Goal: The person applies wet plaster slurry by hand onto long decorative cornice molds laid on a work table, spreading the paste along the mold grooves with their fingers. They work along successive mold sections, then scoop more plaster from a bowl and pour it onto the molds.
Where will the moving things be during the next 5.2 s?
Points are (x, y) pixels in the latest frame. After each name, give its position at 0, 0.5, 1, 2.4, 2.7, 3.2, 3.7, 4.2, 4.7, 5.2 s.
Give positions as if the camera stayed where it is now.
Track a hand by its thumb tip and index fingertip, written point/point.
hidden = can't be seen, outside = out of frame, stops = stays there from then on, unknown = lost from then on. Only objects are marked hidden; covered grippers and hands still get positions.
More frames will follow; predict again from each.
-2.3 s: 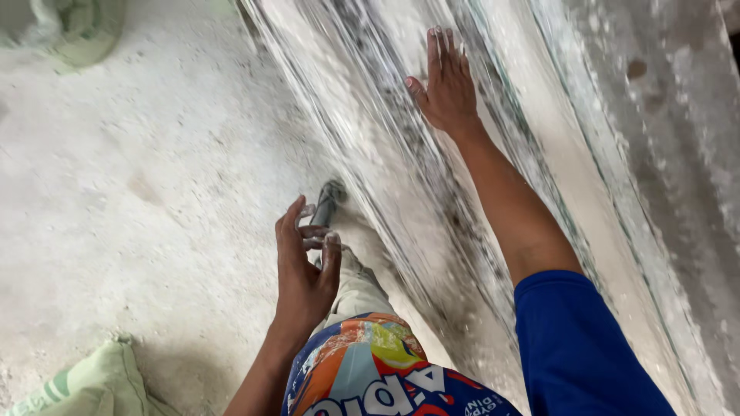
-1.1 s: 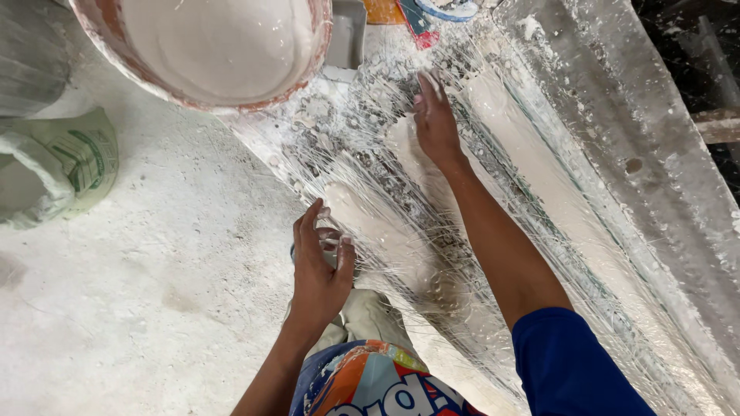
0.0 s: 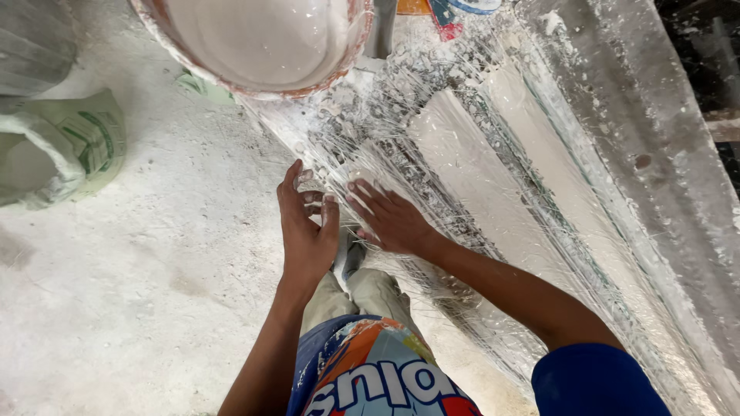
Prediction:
left hand: (332, 199)/(301, 161) (331, 213)/(301, 177) (326, 212)/(297, 177) (336, 234)/(302, 202) (387, 284)/(357, 258) outside outside outside outside outside
right hand: (364, 232)/(357, 191) (362, 194)/(365, 155) (353, 214)/(350, 175) (364, 201)/(364, 161) (432, 269)/(431, 235) (526, 362)/(526, 338) outside outside outside outside

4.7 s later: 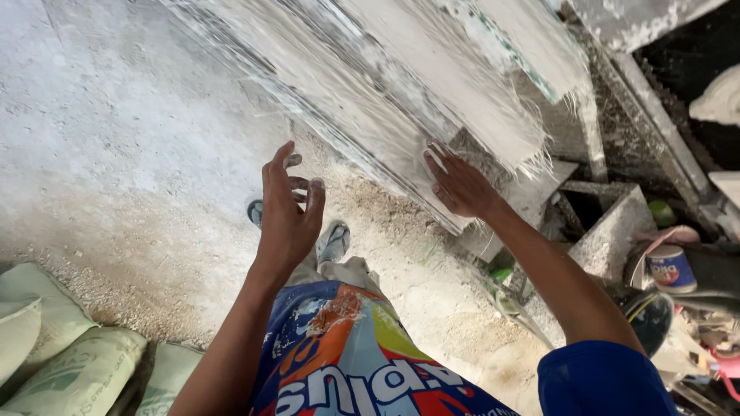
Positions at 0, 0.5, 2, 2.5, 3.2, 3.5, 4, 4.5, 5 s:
left hand: (318, 183)/(292, 141) (338, 212)/(310, 175) outside outside outside outside unknown
right hand: (434, 185)/(430, 153) (377, 166)/(380, 128) outside outside outside outside outside outside outside

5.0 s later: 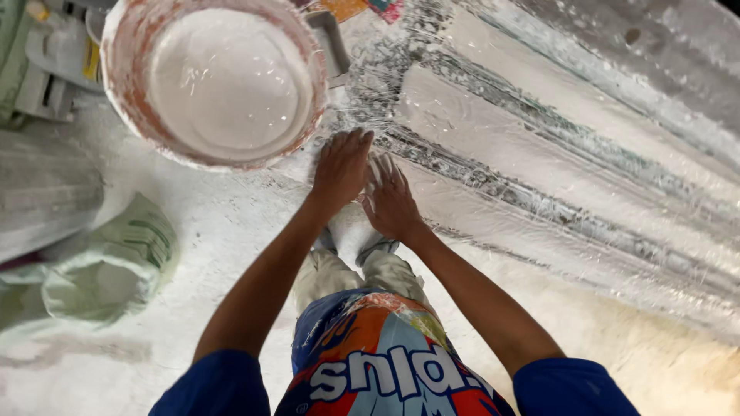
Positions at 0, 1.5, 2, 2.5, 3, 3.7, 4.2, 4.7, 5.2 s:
left hand: (365, 160)/(369, 130) (354, 156)/(396, 166) (483, 208)/(509, 207) (529, 232)/(550, 231) (598, 259)/(621, 257) (678, 296)/(692, 293) outside outside outside
right hand: (368, 195)/(372, 162) (465, 234)/(485, 220) (499, 254)/(523, 244) (548, 263)/(571, 253) (602, 289)/(625, 282) (679, 316)/(697, 311) outside outside outside

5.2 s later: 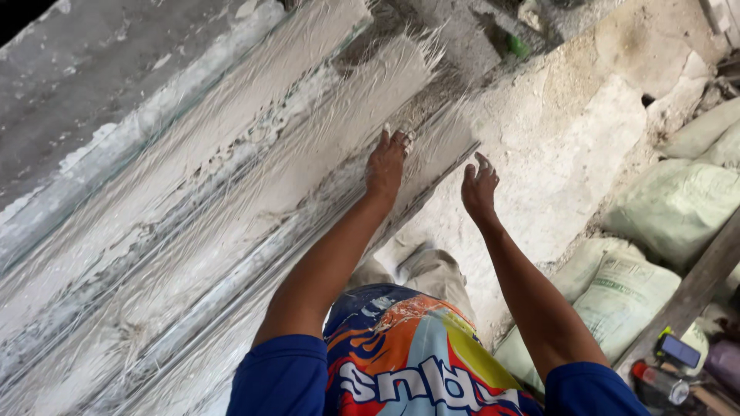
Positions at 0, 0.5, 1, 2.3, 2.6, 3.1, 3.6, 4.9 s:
left hand: (397, 155)/(408, 133) (458, 104)/(467, 81) (570, 24)/outside (384, 205)/(364, 202) (453, 148)/(422, 134) (452, 121)/(444, 110) (428, 142)/(421, 143) (443, 186)/(419, 186)
right hand: (469, 160)/(477, 146) (485, 89)/(481, 70) (494, 40)/(478, 30) (395, 177)/(376, 151) (451, 102)/(430, 84) (472, 102)/(457, 111) (447, 131)/(425, 124) (428, 159)/(394, 161)

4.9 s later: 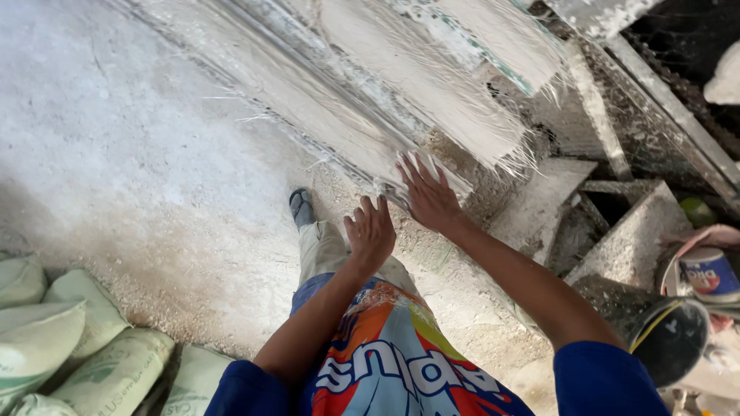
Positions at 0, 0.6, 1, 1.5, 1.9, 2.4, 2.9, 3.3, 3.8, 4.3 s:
left hand: (384, 222)/(379, 198) (270, 117)/(263, 103) (171, 42)/(164, 26) outside outside outside outside outside outside outside
right hand: (409, 198)/(400, 162) (271, 96)/(263, 49) (168, 17)/outside outside outside outside outside outside outside outside

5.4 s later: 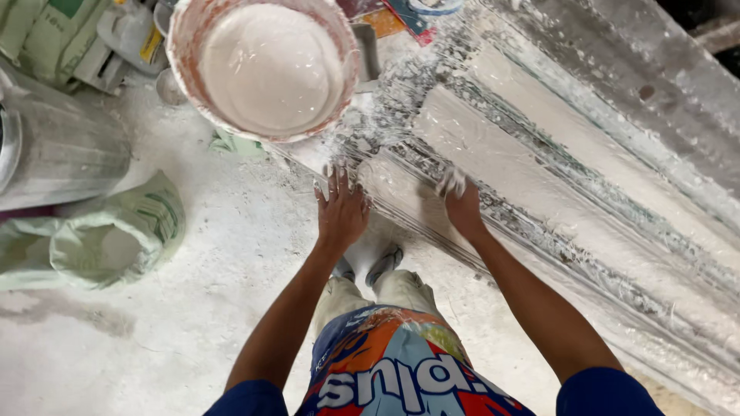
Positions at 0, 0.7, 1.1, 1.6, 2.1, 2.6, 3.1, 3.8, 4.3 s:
left hand: (370, 198)/(361, 185) (422, 205)/(424, 193) (354, 182)/(340, 171) (385, 210)/(379, 200) (423, 108)/(426, 104) (411, 118)/(406, 120) (426, 119)/(442, 124) (602, 230)/(618, 228) (686, 291)/(699, 291)
right hand: (448, 179)/(441, 178) (489, 73)/(476, 91) (493, 88)/(482, 103) (474, 88)/(463, 89) (476, 145)/(473, 137) (430, 139)/(441, 119) (478, 188)/(510, 173) (578, 257)/(608, 254) (665, 332)/(698, 331)

